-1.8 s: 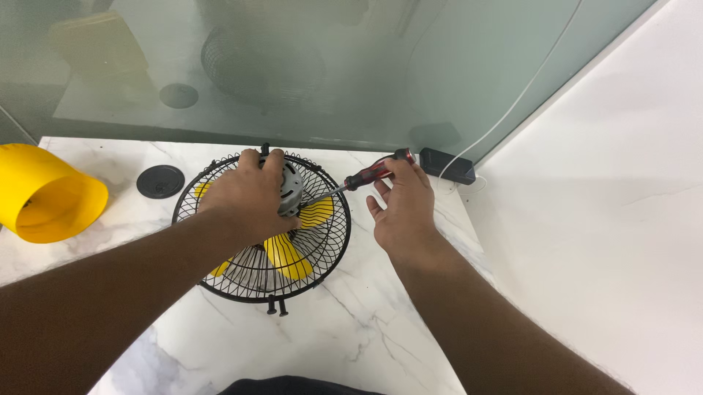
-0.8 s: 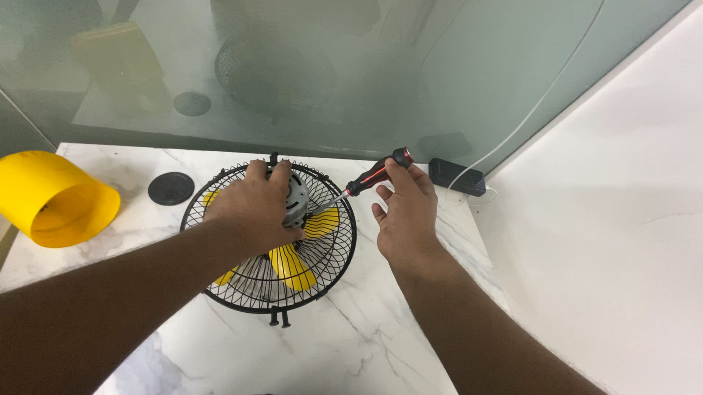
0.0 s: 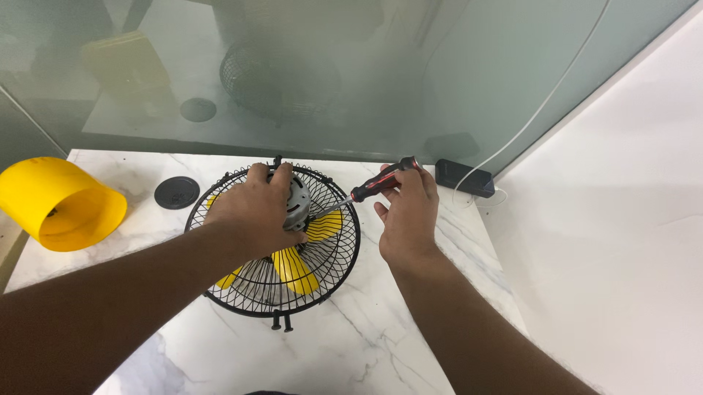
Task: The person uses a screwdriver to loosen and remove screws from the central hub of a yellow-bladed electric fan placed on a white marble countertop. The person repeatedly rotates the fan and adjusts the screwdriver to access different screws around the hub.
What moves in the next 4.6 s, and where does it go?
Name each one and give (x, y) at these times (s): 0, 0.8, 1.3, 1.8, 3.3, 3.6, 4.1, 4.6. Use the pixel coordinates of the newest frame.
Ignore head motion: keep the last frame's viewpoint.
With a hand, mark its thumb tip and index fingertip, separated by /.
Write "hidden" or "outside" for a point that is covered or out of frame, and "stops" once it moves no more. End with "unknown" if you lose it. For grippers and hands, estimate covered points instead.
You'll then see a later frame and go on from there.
right hand: (400, 172)/(401, 163) (402, 170)/(401, 166) (396, 160)/(392, 160) (398, 165)/(401, 164) (401, 168)/(409, 162) (398, 165)/(399, 158) (405, 166)/(402, 163) (421, 168)/(401, 167)

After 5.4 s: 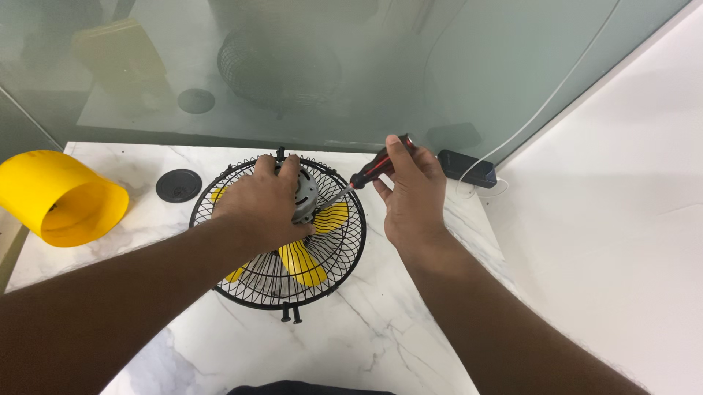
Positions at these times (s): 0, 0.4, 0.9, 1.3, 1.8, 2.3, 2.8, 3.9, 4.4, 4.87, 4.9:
right hand: (393, 140)/(396, 147) (384, 146)/(384, 142) (375, 148)/(387, 140) (380, 154)/(383, 142) (383, 149)/(385, 146) (383, 147)/(390, 138) (385, 149)/(392, 143) (376, 158)/(382, 150) (380, 160)/(383, 153) (372, 170)/(372, 154) (372, 170)/(372, 153)

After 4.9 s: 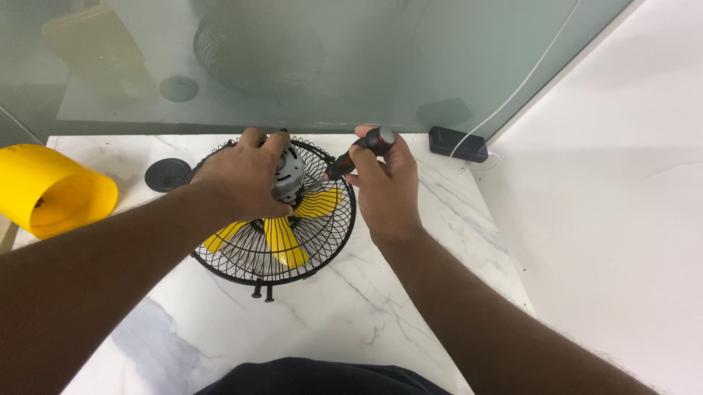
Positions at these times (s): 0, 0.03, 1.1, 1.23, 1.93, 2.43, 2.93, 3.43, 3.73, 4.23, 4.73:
yellow-bladed fan with black wire cage and motor: (271, 207) (271, 207) (269, 208) (268, 209) (268, 208) (269, 207) (271, 205) (285, 203) stops
red and black screwdriver: (343, 166) (344, 165) (331, 163) (332, 163) (338, 160) (336, 161) (338, 158) (343, 152) (349, 153) stops
left hand: (287, 219)/(280, 136) (287, 219)/(280, 136) (290, 219)/(276, 136) (291, 219)/(277, 135) (290, 218)/(275, 135) (291, 218)/(278, 134) (294, 202)/(273, 139) (292, 226)/(278, 145) stops
right hand: (358, 149)/(359, 133) (359, 149)/(359, 132) (346, 147)/(349, 128) (355, 139)/(355, 114) (359, 136)/(360, 120) (357, 133)/(357, 129) (366, 133)/(359, 123) (365, 120)/(356, 110) (378, 126)/(364, 112) (356, 121)/(357, 119) (363, 127)/(359, 116)

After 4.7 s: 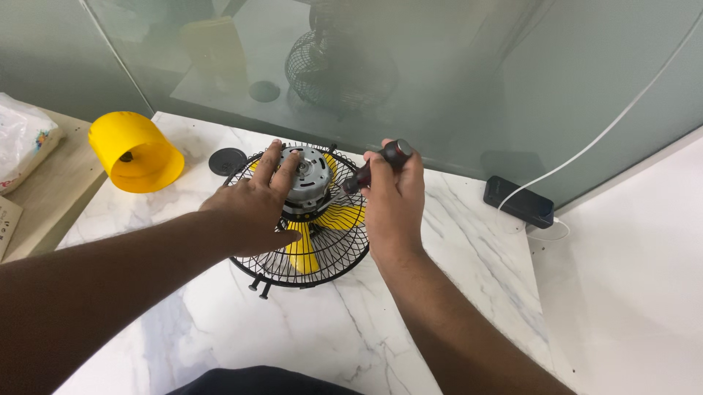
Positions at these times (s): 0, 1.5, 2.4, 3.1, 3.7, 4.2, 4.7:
yellow-bladed fan with black wire cage and motor: (294, 211) (292, 209) (294, 210) (289, 208) (279, 208) (285, 204) (295, 207)
red and black screwdriver: (359, 180) (361, 181) (376, 174) (383, 160) (365, 149) (366, 142) (371, 137)
left hand: (295, 238)/(293, 153) (298, 229)/(290, 149) (303, 209)/(269, 146) (299, 200)/(291, 139) (294, 219)/(287, 142) (291, 221)/(294, 143) (299, 216)/(299, 137)
right hand: (377, 155)/(381, 144) (376, 158)/(390, 150) (400, 148)/(415, 139) (416, 135)/(436, 129) (394, 131)/(423, 109) (397, 116)/(422, 107) (390, 102)/(427, 96)

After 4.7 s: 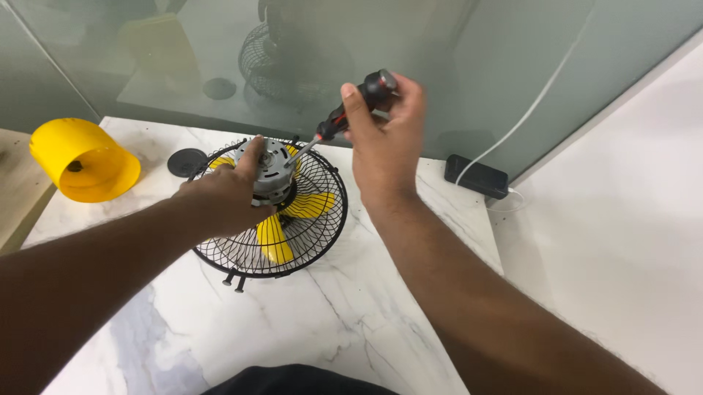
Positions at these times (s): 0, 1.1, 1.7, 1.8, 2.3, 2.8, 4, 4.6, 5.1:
right hand: (349, 87)/(380, 77) (373, 88)/(376, 73) (364, 87)/(368, 74) (361, 88)/(370, 74) (363, 95)/(375, 72) (376, 92)/(374, 78) (366, 79)/(385, 81) (373, 91)/(382, 84) (370, 90)/(382, 85)

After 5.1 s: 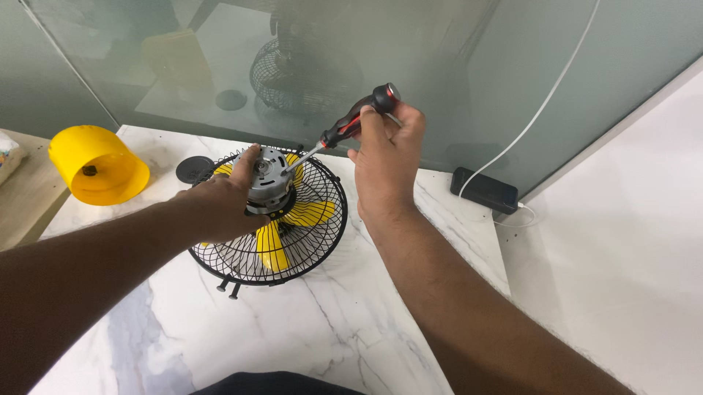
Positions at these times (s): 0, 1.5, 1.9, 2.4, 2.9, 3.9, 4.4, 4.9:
red and black screwdriver: (339, 132) (337, 169) (341, 170) stops
right hand: (368, 107)/(387, 103) (341, 153)/(358, 140) (352, 146)/(363, 142) (355, 149)/(366, 138) (360, 148)/(372, 140) (360, 148)/(375, 132) (366, 150)/(379, 135) (361, 146)/(374, 136)

